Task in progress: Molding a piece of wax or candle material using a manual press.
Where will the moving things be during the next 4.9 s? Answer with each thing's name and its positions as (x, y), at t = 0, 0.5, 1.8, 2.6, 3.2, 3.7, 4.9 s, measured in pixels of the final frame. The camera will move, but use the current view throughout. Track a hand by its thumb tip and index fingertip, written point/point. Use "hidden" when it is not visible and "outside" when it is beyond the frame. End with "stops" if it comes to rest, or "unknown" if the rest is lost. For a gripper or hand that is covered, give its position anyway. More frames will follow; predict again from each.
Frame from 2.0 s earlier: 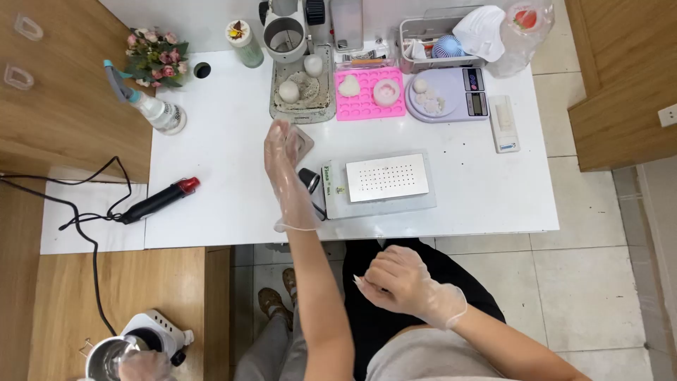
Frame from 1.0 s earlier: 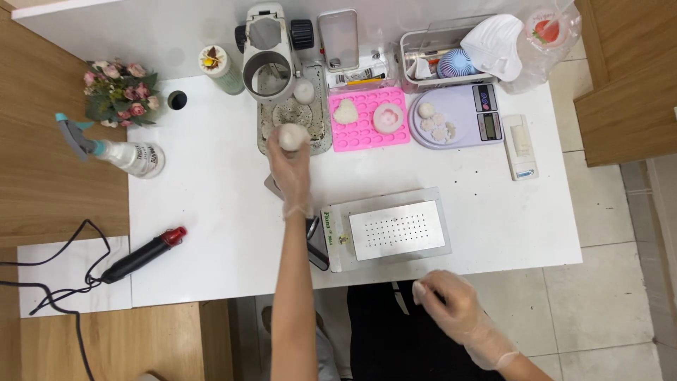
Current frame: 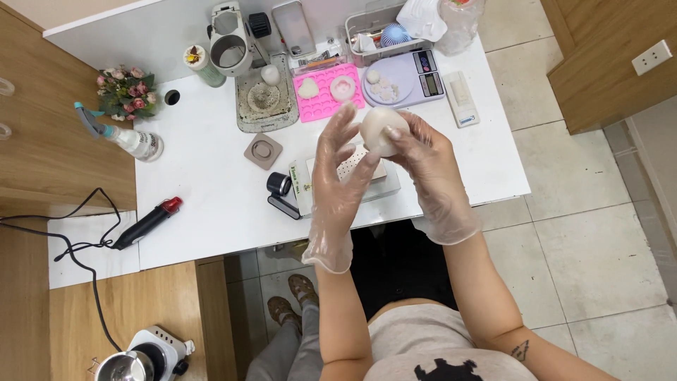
round white silicone mold: (383, 130) (376, 141) (378, 151) (381, 154) (380, 153) (369, 149) (357, 172)
left hand: (381, 154)/(346, 108) (378, 151)/(366, 128) (363, 144)/(368, 147) (383, 158)/(373, 146) (381, 155)/(373, 146) (351, 141)/(365, 145) (290, 211)/(278, 214)
right hand: (392, 132)/(388, 118) (384, 142)/(382, 131) (394, 134)/(382, 147) (395, 135)/(386, 140) (392, 136)/(388, 140) (354, 184)/(373, 121) (355, 189)/(364, 149)

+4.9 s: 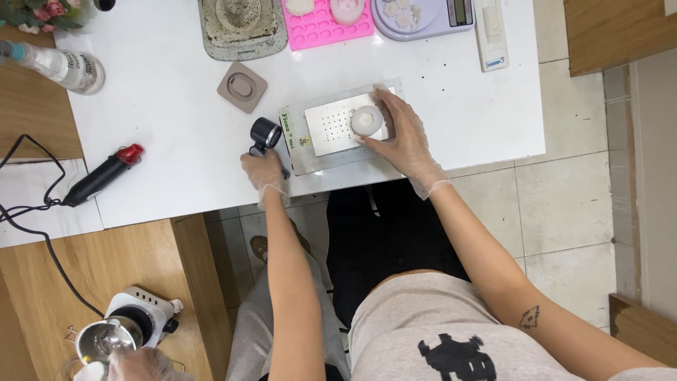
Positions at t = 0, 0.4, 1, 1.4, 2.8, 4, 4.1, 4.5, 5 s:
round white silicone mold: (366, 121) (367, 117) (367, 117) (367, 117) (361, 97) stops
black handheld folding fan: (266, 145) (227, 146) (325, 124) (322, 111) (339, 62) (340, 69) (338, 73) (336, 67) (341, 64)
left hand: (270, 154)/(254, 156) (239, 159)/(238, 144) (324, 123)/(336, 119) (322, 115)/(331, 106) (330, 62)/(330, 50) (336, 70)/(331, 63) (332, 73)/(329, 71) (326, 71)/(325, 67) (328, 62)/(324, 54)
right hand: (361, 143)/(378, 90) (412, 139)/(433, 98) (411, 157)/(422, 118) (372, 152)/(386, 98) (339, 106)/(359, 78) (339, 119)/(361, 96) stops

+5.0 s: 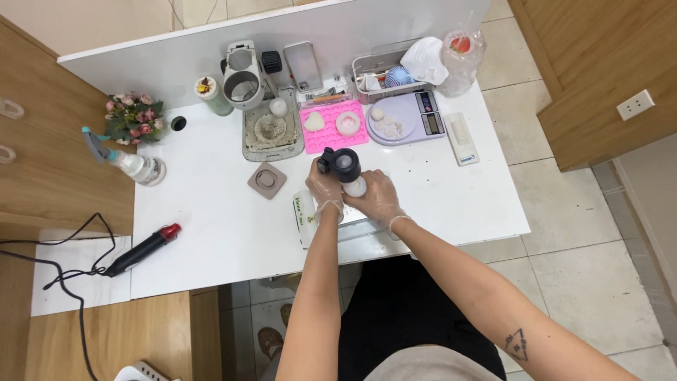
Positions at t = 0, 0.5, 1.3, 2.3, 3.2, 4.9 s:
right hand: (341, 200)/(355, 185) (343, 196)/(356, 182) (343, 196)/(356, 181) (342, 197)/(354, 180) (342, 197)/(354, 178) (386, 207)/(398, 189)

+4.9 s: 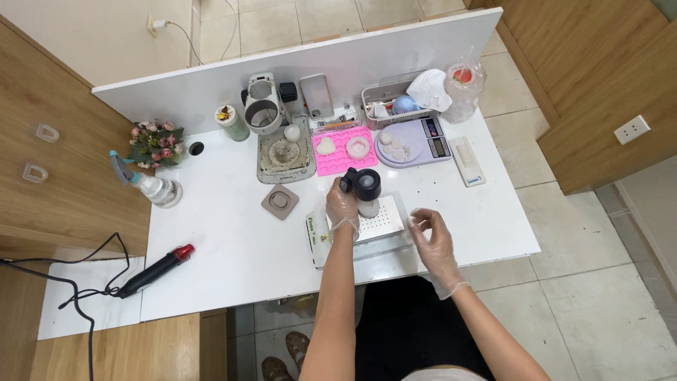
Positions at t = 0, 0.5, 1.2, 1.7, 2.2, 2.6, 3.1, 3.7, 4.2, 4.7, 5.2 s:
black handheld folding fan: (362, 183) (359, 187) (362, 191) (361, 190) (359, 191) (365, 197) stops
right hand: (400, 227)/(411, 210) outside unknown

